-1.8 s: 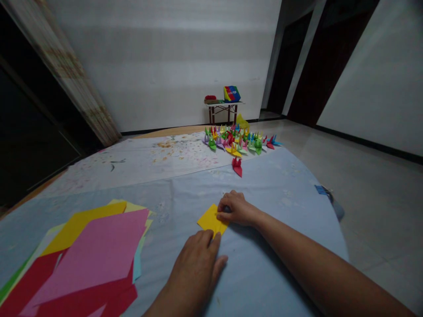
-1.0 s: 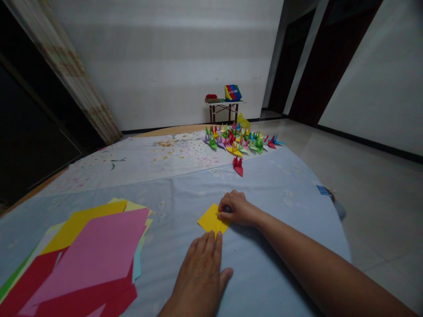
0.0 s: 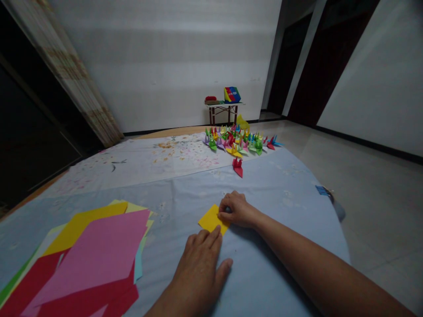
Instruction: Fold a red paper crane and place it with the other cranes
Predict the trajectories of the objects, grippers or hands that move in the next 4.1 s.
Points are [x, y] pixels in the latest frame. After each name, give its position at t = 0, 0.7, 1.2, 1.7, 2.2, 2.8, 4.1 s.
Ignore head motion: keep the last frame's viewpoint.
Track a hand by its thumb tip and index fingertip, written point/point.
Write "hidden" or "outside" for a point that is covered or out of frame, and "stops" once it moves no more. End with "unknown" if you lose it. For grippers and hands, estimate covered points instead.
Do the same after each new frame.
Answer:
left hand: [229, 260]/[226, 239] [227, 256]/[226, 237] [225, 259]/[225, 238] [228, 269]/[224, 243] [218, 246]/[217, 235] [222, 261]/[221, 242] [214, 242]/[219, 229]
right hand: [220, 216]/[221, 214] [217, 224]/[219, 211] [224, 207]/[226, 206] [220, 214]/[223, 209] stops

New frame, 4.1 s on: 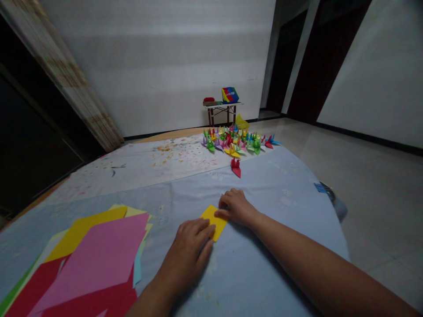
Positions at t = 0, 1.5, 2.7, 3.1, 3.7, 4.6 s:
left hand: [211, 244]/[216, 231] [205, 234]/[210, 228] [203, 223]/[207, 219] [202, 224]/[204, 215] [206, 242]/[212, 225] [214, 235]/[215, 225]
right hand: [216, 215]/[221, 209] [212, 244]/[212, 232] [220, 230]/[213, 231] [221, 230]/[213, 227] stops

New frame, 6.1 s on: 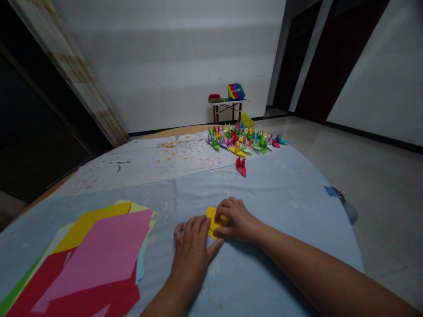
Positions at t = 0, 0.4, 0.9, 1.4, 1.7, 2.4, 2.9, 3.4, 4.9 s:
left hand: [217, 239]/[212, 222] [222, 251]/[217, 230] [221, 251]/[215, 229] [222, 250]/[215, 227] [222, 249]/[215, 227] [221, 250]/[213, 224] [219, 257]/[215, 226] [218, 264]/[221, 233] [207, 226]/[201, 206]
right hand: [216, 236]/[216, 223] [214, 234]/[217, 223] [214, 234]/[217, 224] [213, 234]/[216, 224] [213, 234]/[216, 223] [215, 236]/[216, 223] [218, 242]/[215, 223] [223, 253]/[215, 225] [217, 221]/[213, 209]

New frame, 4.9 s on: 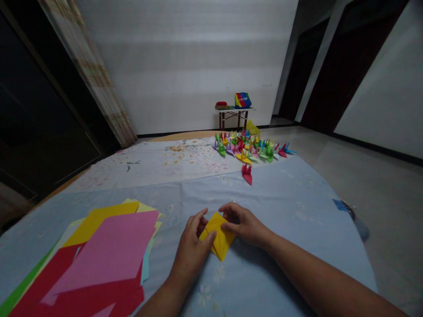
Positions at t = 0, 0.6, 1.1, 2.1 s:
left hand: [213, 231]/[208, 210] [221, 229]/[221, 226] [220, 229]/[218, 226] [221, 228]/[217, 224]
right hand: [223, 227]/[219, 214] [220, 228]/[221, 225] stops

